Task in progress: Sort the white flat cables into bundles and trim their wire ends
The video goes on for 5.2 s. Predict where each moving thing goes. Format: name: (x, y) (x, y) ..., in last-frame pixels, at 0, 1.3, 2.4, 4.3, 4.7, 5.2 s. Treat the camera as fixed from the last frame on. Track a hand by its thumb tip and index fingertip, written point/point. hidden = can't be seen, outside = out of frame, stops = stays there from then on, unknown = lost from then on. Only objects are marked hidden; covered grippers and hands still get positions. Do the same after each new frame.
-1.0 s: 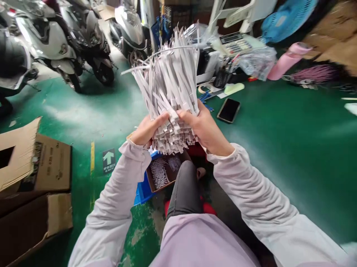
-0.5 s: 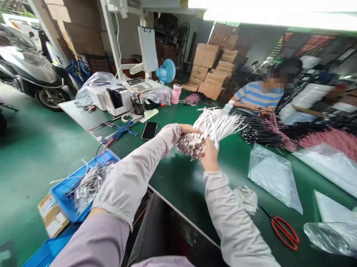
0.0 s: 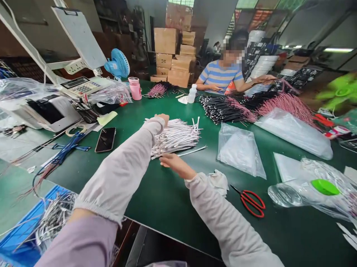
large bunch of white flat cables: (177, 133) (174, 140) stops
single white flat cable: hidden hidden hidden (198, 223) (197, 218) (195, 215)
crumpled white cloth: (218, 182) (218, 182) (218, 182) hidden hidden (213, 225)
clear bottle with green cap: (302, 193) (302, 193) (302, 193) hidden hidden (273, 169)
right hand: (161, 158)/(162, 157) (213, 185)/(208, 181) (229, 185)/(228, 180) unknown

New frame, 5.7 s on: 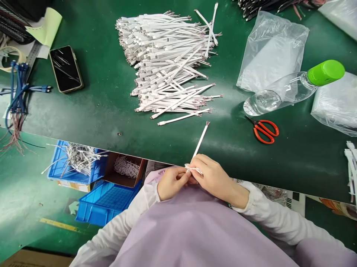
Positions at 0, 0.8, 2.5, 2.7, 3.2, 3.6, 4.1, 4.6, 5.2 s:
small bundle of white flat cables: hidden hidden (153, 8) (131, 50) (110, 54) (118, 68) (145, 98) (166, 126) (197, 119)
crumpled white cloth: (193, 170) (199, 161) (299, 127) stops
red-handled scissors: (263, 130) (263, 130) (263, 130) (256, 128) (245, 129) (243, 128) (245, 127) (241, 106) (237, 103)
left hand: (194, 172)/(197, 178) (193, 172)/(198, 176) (163, 66)/(160, 60) (156, 57)/(158, 63) (136, 49)/(135, 51) (130, 53)/(126, 61) (161, 90)/(155, 90) (176, 127)/(181, 132) (221, 97)/(213, 104)
right hand: (195, 163)/(193, 169) (195, 162)/(196, 166) (295, 108)/(331, 99) (260, 132)/(259, 127) (249, 133)/(246, 126) (247, 131)/(244, 123) (248, 131)/(245, 123) (237, 99)/(233, 107) (229, 95)/(220, 97)

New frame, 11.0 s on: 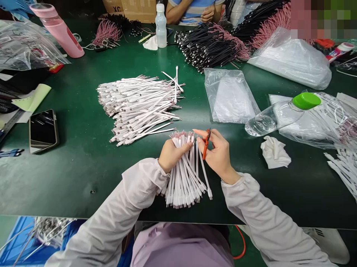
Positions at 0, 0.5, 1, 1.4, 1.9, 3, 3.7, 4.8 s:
right hand: (201, 139)/(193, 132) (203, 138)/(195, 132) (201, 140)/(193, 133) (203, 140)/(194, 138) (200, 141)/(192, 135) (204, 144)/(194, 137) (212, 140)/(205, 140) (193, 140)/(193, 139)

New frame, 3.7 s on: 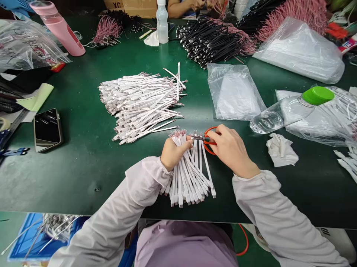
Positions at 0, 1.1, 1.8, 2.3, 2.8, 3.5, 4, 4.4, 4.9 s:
red-handled scissors: (208, 140) (207, 140) (207, 143) (215, 138) (212, 141) (210, 142) (210, 142) stops
left hand: (192, 141)/(192, 144) (199, 142)/(194, 143) (199, 143)/(194, 144) (198, 144)/(197, 143) (195, 139)/(192, 143) stops
right hand: (215, 138)/(208, 137) (196, 138)/(196, 137) (200, 139)/(193, 134) (201, 136)/(202, 139) (203, 136)/(199, 128) (204, 136)/(198, 129) (204, 137)/(198, 130) (205, 136)/(200, 130) (205, 136)/(200, 134)

